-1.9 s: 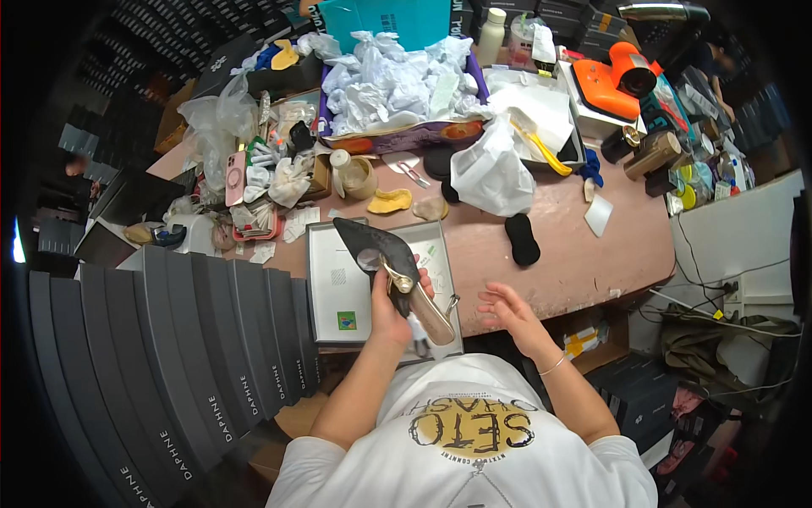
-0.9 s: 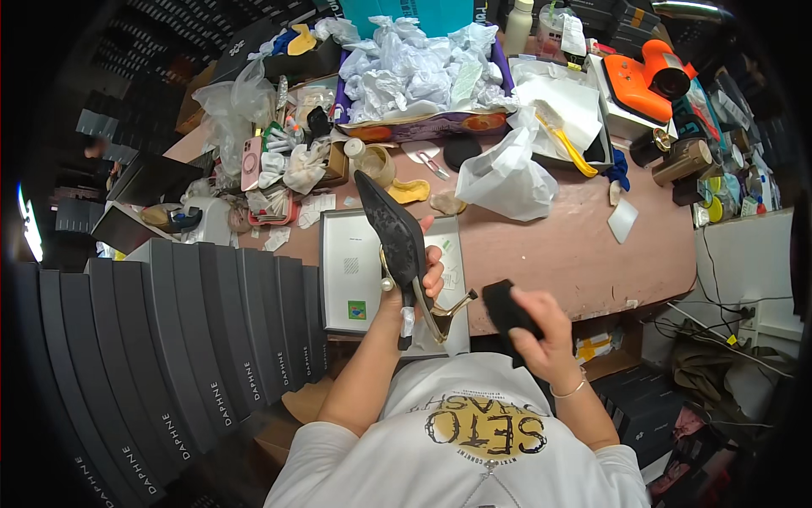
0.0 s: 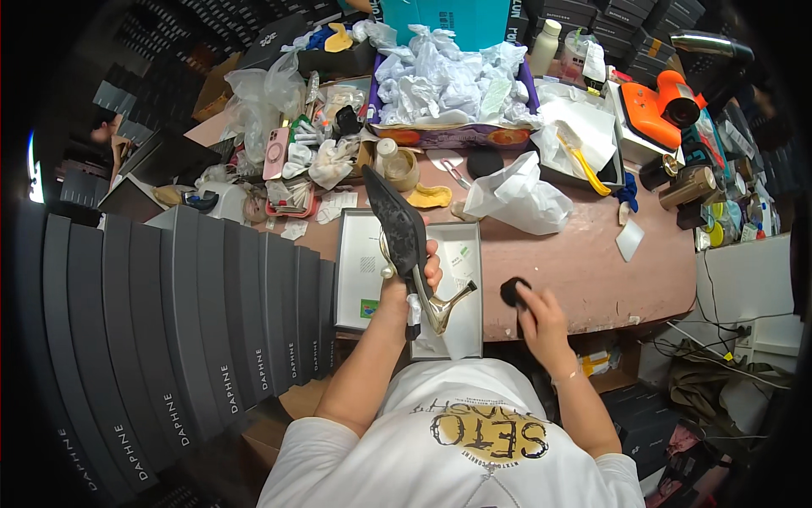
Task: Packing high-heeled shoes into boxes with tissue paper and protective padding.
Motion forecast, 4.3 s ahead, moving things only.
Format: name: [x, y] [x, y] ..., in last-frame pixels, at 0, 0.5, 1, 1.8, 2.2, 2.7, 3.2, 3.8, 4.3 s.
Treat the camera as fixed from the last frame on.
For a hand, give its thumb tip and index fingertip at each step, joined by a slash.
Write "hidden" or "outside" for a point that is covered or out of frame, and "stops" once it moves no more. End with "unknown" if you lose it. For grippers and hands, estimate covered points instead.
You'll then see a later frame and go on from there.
black high-heeled shoe with gold heel: [407, 249] [436, 308] [338, 296] [346, 287] [332, 275] [402, 275] [381, 268] [394, 276] [403, 279]
black peanut-shaped sponge: [516, 293] [519, 272] stops
white translucent shoe bag: [518, 198] [512, 195] [355, 217] [358, 287] stops
off-white wiping cloth: [331, 163] [331, 163] [331, 163] [315, 148] [351, 179] [483, 322] [415, 151] [397, 147] [398, 147]
left hand: [405, 249]/[424, 221] [419, 311]/[455, 318] [360, 363]/[365, 334] [366, 336]/[370, 311] [350, 326]/[367, 314] [395, 317]/[428, 282] [384, 315]/[404, 298] [400, 307]/[416, 286] [403, 310]/[424, 320]
right hand: [525, 309]/[521, 287] [535, 222]/[550, 188] [387, 262]/[384, 257] [319, 125]/[322, 122] [389, 156]/[395, 164] [477, 288]/[470, 285] [408, 150]/[405, 142] [402, 157]/[397, 136] [405, 156]/[401, 136]

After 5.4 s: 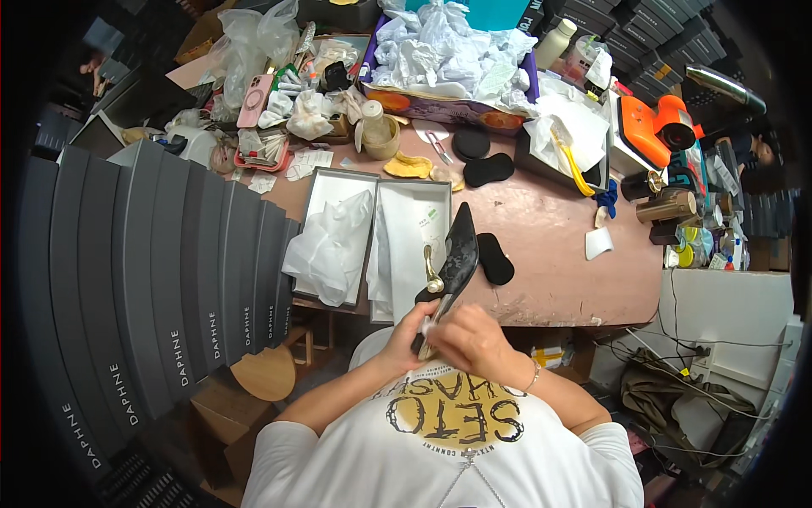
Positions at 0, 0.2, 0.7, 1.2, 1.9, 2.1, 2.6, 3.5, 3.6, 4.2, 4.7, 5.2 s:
black high-heeled shoe with gold heel: [453, 271] [450, 269] [447, 263] [445, 266] [408, 246] [403, 244] [395, 303] [402, 322] [401, 326] [404, 354] [427, 299] [431, 256]
white translucent shoe bag: [329, 248] [329, 248] [329, 248] [329, 248] [329, 248] [329, 248] [329, 248] [329, 248] [329, 248] [329, 248] [329, 248] [314, 261]
off-white wiping cloth: [430, 331] [429, 335] [438, 299] [476, 313] [497, 293] [469, 321] [447, 323] [474, 281] [471, 271] [426, 137] stops
left hand: [432, 304]/[454, 307] [430, 299]/[448, 307] [425, 301]/[442, 313] [419, 301]/[442, 308] [390, 274]/[412, 289] [384, 272]/[404, 281] [395, 325]/[359, 246] [398, 266]/[426, 277] [400, 271]/[422, 295] [417, 297]/[429, 294] [383, 328]/[367, 318] [314, 309]/[303, 278]
right hand: [438, 345]/[434, 335] [438, 342]/[435, 335] [452, 312]/[449, 298] [429, 342]/[426, 330] [492, 284]/[495, 274] [456, 324]/[451, 303] [452, 287]/[429, 288] [431, 304]/[424, 296] [426, 284]/[419, 277] [427, 300]/[364, 257] [473, 309]/[449, 306] [471, 271]/[448, 282]

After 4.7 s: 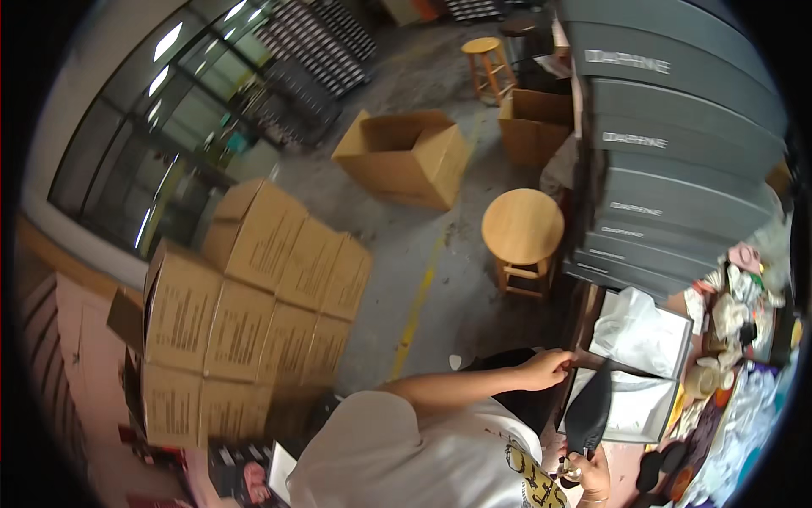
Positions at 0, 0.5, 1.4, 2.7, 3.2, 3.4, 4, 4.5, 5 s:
black high-heeled shoe with gold heel: [587, 419] [627, 429] [606, 410] [599, 441] [594, 445] [590, 444] [602, 442] [621, 421] [545, 450]
white translucent shoe bag: [631, 329] [629, 315] [657, 381] [651, 402] [651, 416] [644, 426] [647, 422] [618, 433] [525, 474]
left hand: [565, 372]/[576, 357] [590, 307]/[622, 304] [653, 372]/[662, 378] [626, 430]/[632, 437] [607, 451]/[617, 462] [604, 453]/[611, 459] [604, 430]/[630, 428] [628, 387]/[621, 399] [531, 433]/[535, 437]
right hand: [570, 458]/[573, 436] [610, 462]/[602, 441] [597, 438]/[592, 407] [583, 466]/[591, 437] [592, 460]/[603, 434] [586, 463]/[597, 436] [580, 441]/[596, 443] [563, 424]/[578, 434] [508, 414]/[510, 418]

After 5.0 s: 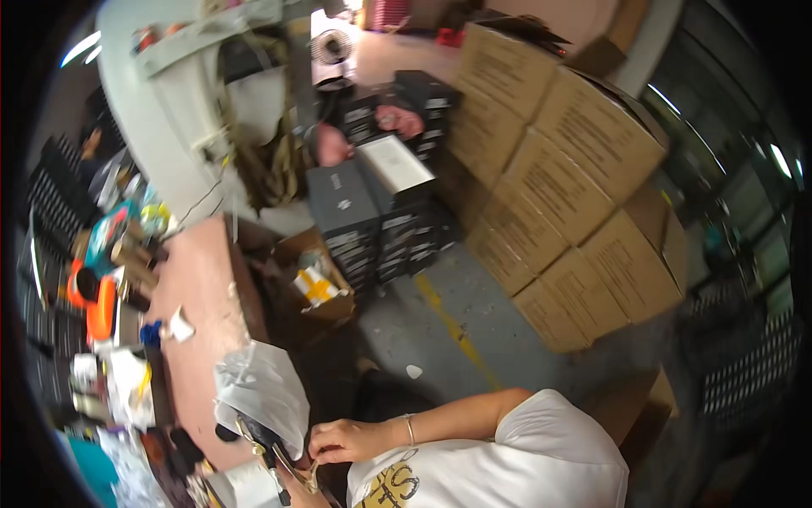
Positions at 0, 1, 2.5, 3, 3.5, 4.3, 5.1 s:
black high-heeled shoe with gold heel: [269, 444] [334, 416] [344, 428] [342, 425] [341, 430] [228, 404] [226, 422]
white translucent shoe bag: [264, 390] [351, 386] [363, 392] [361, 395] [356, 399] [179, 397] [187, 442]
left hand: [295, 434]/[290, 429] [355, 431]/[339, 424] [361, 442]/[338, 421] [358, 437]/[343, 427] [344, 434]/[350, 433] [233, 432]/[222, 420] [205, 450]/[200, 450]
right hand: [321, 463]/[317, 458] [374, 437]/[372, 428] [374, 449]/[376, 440] [375, 450]/[373, 440] [376, 456]/[373, 446] [277, 430]/[241, 398] [224, 386]/[229, 407]

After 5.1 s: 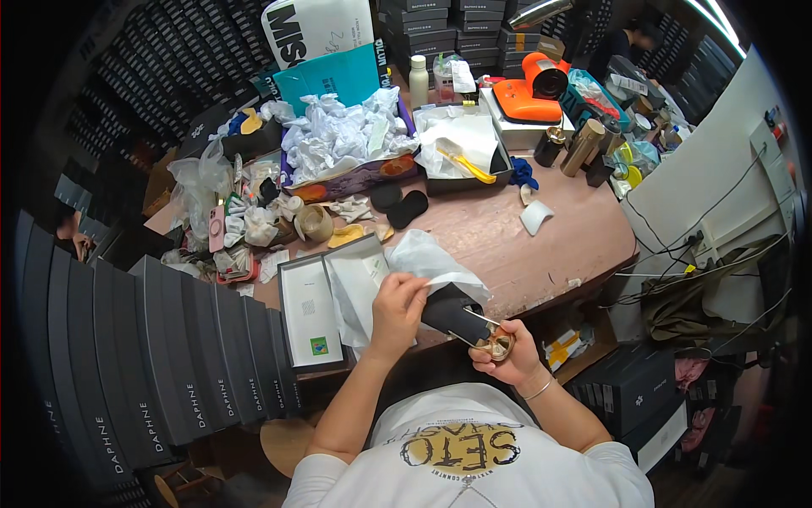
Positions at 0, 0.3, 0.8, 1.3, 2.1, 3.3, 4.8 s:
black high-heeled shoe with gold heel: [459, 317] [456, 298] [406, 294] [287, 327] hidden hidden hidden
white translucent shoe bag: [431, 264] [443, 265] [391, 266] [286, 318] [368, 299] hidden hidden
gray shoebox base: [362, 290] [362, 290] [362, 290] [362, 290] [362, 290] [513, 260] [583, 259]
gray shoebox lid with white logo: [310, 311] [310, 311] [310, 311] [310, 311] [315, 314] [519, 252] [593, 252]
left hand: [424, 289]/[424, 281] [479, 357]/[489, 350] [448, 388]/[453, 369] [295, 360]/[272, 328] [344, 345]/[339, 333] [467, 320]/[469, 298] [199, 429]/[177, 376]
right hand: [500, 323]/[477, 326] [439, 302]/[421, 283] [398, 316]/[386, 306] [384, 364]/[371, 365] [380, 310]/[369, 287] [558, 279]/[553, 259] [281, 373]/[232, 382]

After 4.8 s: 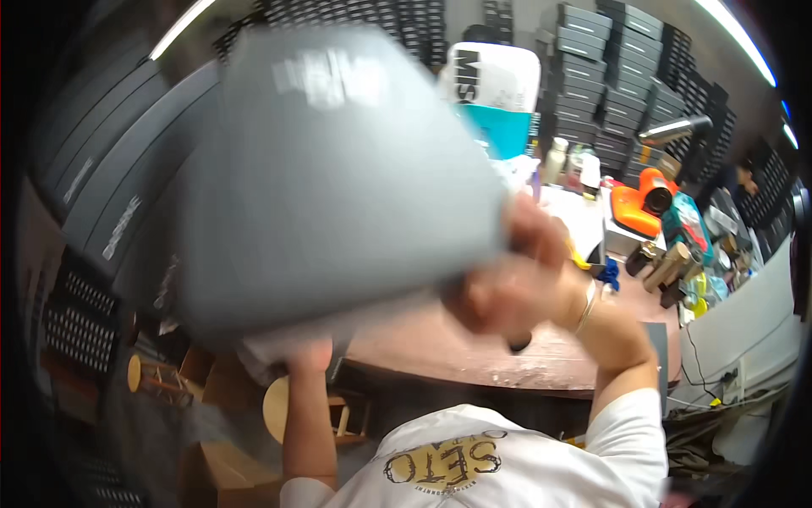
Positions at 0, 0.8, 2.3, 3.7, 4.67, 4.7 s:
black peanut-shaped sponge: [519, 342] [551, 283] [562, 280] stops
gray shoebox base: [343, 241] [455, 352] [467, 324] stops
gray shoebox lid with white logo: [336, 171] [456, 348] [404, 323] stops
shoe wrapped in white bag: hidden hidden [478, 340] [443, 315] [498, 360] [499, 359]
left hand: [292, 315]/[295, 270] [439, 352]/[434, 350] [454, 335]/[457, 316] [430, 341]/[444, 339] [487, 334]/[494, 339] [489, 333]/[495, 337]
right hand: [457, 286]/[443, 264] [544, 311]/[554, 282] [497, 340]/[487, 329] [485, 321]/[495, 319] [687, 293]/[688, 288] [722, 275]/[724, 270]

